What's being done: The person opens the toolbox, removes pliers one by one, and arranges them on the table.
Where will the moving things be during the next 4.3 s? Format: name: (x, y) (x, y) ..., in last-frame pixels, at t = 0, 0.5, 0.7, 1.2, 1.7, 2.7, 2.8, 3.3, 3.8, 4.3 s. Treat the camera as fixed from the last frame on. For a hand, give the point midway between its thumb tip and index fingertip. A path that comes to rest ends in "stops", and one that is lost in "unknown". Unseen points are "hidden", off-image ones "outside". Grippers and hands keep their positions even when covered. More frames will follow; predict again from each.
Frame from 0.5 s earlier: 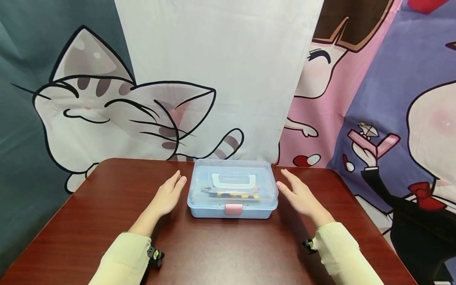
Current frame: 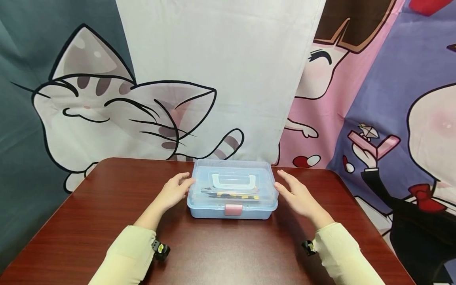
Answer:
right hand: (276, 179) (274, 179) (273, 178) (269, 182) (262, 188) (243, 210) (242, 211) (238, 215) stops

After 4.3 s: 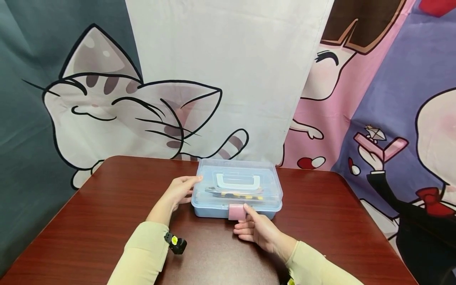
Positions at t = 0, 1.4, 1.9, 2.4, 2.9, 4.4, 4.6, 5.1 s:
left hand: (197, 177) (198, 178) (198, 177) (198, 177) (198, 177) (202, 183) (203, 188) (202, 193)
right hand: (240, 213) (244, 220) (243, 219) (244, 218) (244, 220) (272, 192) (274, 191) (273, 195)

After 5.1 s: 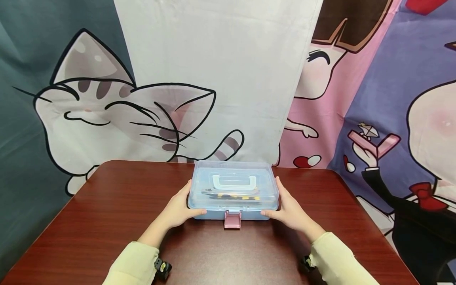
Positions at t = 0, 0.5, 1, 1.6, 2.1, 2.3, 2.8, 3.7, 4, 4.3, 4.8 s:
left hand: (198, 195) (198, 196) (197, 189) (197, 180) (195, 176) (194, 174) (194, 168) (195, 157) (195, 155) stops
right hand: (269, 195) (265, 195) (267, 192) (272, 185) (275, 180) (275, 179) (275, 173) (275, 165) (275, 162) (274, 161) (275, 158)

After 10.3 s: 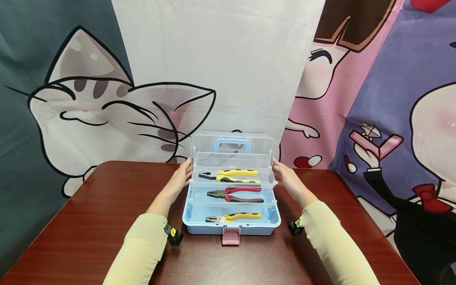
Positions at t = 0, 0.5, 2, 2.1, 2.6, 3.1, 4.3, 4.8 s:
right hand: (273, 162) (273, 162) (274, 168) (273, 167) (273, 166) (271, 166) (265, 168) (265, 169)

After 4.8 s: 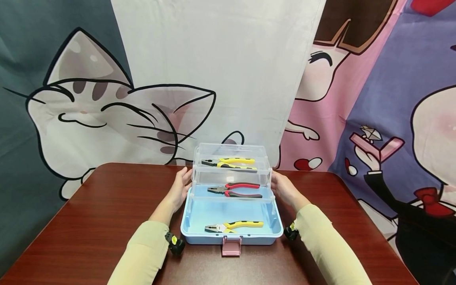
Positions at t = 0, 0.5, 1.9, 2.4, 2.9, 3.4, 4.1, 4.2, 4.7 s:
left hand: (189, 168) (190, 168) (190, 173) (192, 177) (193, 188) (191, 199) (191, 202) (191, 203) unknown
right hand: (265, 171) (264, 172) (265, 173) (265, 172) (267, 173) (266, 175) (259, 182) (257, 184) (249, 188)

